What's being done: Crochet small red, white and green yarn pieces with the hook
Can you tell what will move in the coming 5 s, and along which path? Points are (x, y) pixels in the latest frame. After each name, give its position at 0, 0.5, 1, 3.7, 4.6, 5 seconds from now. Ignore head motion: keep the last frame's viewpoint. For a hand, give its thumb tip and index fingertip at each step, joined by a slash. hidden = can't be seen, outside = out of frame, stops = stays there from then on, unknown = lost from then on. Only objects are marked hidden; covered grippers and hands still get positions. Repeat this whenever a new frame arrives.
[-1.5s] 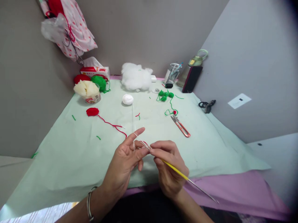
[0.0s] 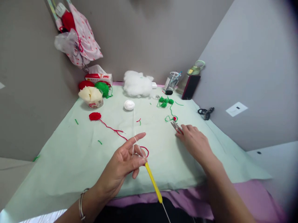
yellow-handled crochet hook: (154, 182) (168, 163) (192, 122) (183, 135) (179, 136) (177, 136)
small red and white crochet piece: (143, 159) (145, 141) (174, 130) (168, 150) (167, 148) (165, 146)
coil of green yarn: hidden hidden hidden (117, 77) (139, 117) (138, 116)
red thread snips: (177, 128) (183, 133) stops
left hand: (148, 156)/(145, 132) (150, 133)/(147, 120) (133, 107)/(134, 112) (123, 71)/(122, 68) (131, 123)/(130, 122) (134, 115)/(131, 118)
right hand: (179, 133)/(180, 131) (152, 146)/(142, 138) (175, 122)/(173, 123) (167, 140)/(165, 142) (166, 139)/(164, 143) (163, 138)/(162, 140)

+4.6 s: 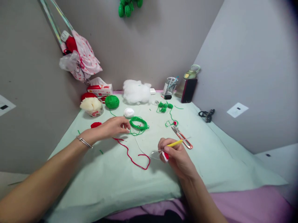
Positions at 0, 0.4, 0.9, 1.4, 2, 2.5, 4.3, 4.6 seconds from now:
yellow-handled crochet hook: (174, 144) (172, 144) (167, 141) (156, 153) (157, 152) (157, 152) (157, 152) (157, 156)
small red and white crochet piece: (165, 156) (163, 154) (159, 155) (160, 151) (161, 146) stops
coil of green yarn: (138, 124) (137, 124) (136, 125) (135, 126) (144, 145) (144, 142) (143, 134) (143, 134)
red thread snips: (183, 138) (183, 138) (183, 138) (183, 138) (183, 134) (182, 131) (206, 148) (206, 148)
small green yarn scrap: hidden hidden hidden hidden (169, 135) (166, 134) hidden (167, 141)
left hand: (130, 131)/(129, 130) (132, 124)/(129, 126) unknown
right hand: (163, 147)/(162, 151) (160, 145)/(160, 147) (154, 145)/(155, 146) (163, 145)/(153, 145) (169, 132)/(168, 135) (186, 136)/(187, 140) (164, 146)/(159, 145) (165, 147)/(162, 151)

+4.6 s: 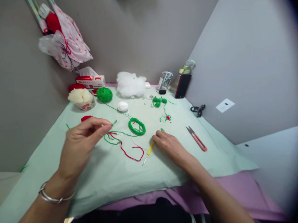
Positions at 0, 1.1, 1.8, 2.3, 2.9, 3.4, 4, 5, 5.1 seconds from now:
yellow-handled crochet hook: (151, 148) (171, 146) (162, 147) (163, 150) (170, 162) (159, 188) (170, 157) (175, 157) (176, 158)
small red and white crochet piece: (156, 141) (162, 158) (160, 168) (156, 171) (146, 157) (141, 154) (142, 158) stops
right hand: (158, 140)/(155, 144) (162, 145)/(163, 150) (147, 151)/(148, 155) (146, 154)/(147, 157) (151, 153)/(147, 148) (147, 169)/(139, 160) (155, 153)/(151, 150) (160, 154)/(156, 154) (160, 155)/(156, 155)

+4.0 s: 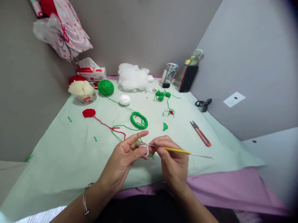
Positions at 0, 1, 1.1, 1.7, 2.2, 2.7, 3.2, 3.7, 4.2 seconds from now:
yellow-handled crochet hook: (176, 151) (183, 152) (183, 152) (183, 153) (183, 152) (179, 158) (162, 174) (179, 145) (172, 148)
left hand: (150, 145)/(148, 131) (147, 143)/(143, 144) (147, 143)/(144, 144) (147, 143)/(144, 144) (147, 143)/(144, 144) (146, 144)/(143, 141) (150, 145)/(144, 129) (148, 144)/(146, 131) (149, 144)/(146, 131)
right hand: (158, 147)/(154, 144) (163, 148)/(159, 148) (163, 149)/(159, 149) (163, 148)/(159, 148) (163, 149)/(158, 149) (157, 151)/(152, 150) (151, 154)/(144, 147) (162, 145)/(154, 145) (159, 144)/(153, 143)

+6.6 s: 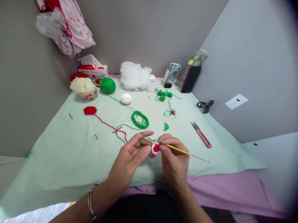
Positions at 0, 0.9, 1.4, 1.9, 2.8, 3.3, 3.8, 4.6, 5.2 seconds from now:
yellow-handled crochet hook: (177, 149) (178, 141) (191, 153) (187, 148) (193, 165) (189, 172) (179, 178) (170, 145) (168, 144)
small red and white crochet piece: (156, 149) (149, 149) (148, 150) (149, 152) (146, 149) (145, 149) (145, 147) (155, 154) (159, 159)
left hand: (155, 145)/(154, 132) (149, 145)/(149, 133) (149, 145)/(150, 133) (150, 148)/(149, 131) (149, 146)/(149, 133) (148, 146)/(147, 133) (148, 142)/(145, 130) (160, 157)/(152, 131) (142, 138)/(150, 144)
right hand: (159, 145)/(161, 144) (169, 140)/(160, 141) (171, 147)/(162, 145) (176, 146)/(166, 147) (169, 157)/(159, 155) (165, 160)/(154, 157) (155, 157)/(149, 152) (158, 148)/(159, 148) (160, 150)/(161, 151)

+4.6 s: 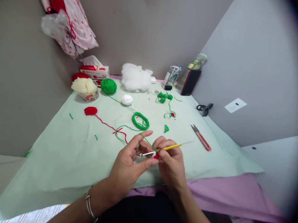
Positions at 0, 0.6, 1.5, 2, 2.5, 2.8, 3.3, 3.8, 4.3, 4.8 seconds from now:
yellow-handled crochet hook: (170, 147) (169, 146) (182, 160) (174, 172) (174, 176) (191, 155) (162, 178) (178, 151) (186, 151) (181, 153)
small red and white crochet piece: (156, 155) (160, 161) (156, 158) (150, 153) (148, 159) (145, 154) (146, 155) (149, 157) (147, 158) (149, 154)
left hand: (160, 159)/(153, 133) (143, 139)/(151, 146) (149, 147)/(162, 138) (148, 148)/(147, 134) (152, 150)/(153, 135) (149, 148)/(146, 130) (151, 148)/(149, 133) (153, 152)/(152, 138) (151, 150)/(150, 138) (142, 138)/(153, 136)
right hand: (159, 150)/(160, 150) (161, 152)/(161, 153) (158, 153)/(157, 153) (155, 153)/(153, 148) (155, 158)/(151, 153) (172, 153)/(164, 152) (152, 156)/(146, 149) (160, 147)/(154, 147) (169, 150)/(160, 151) (164, 150)/(155, 151)

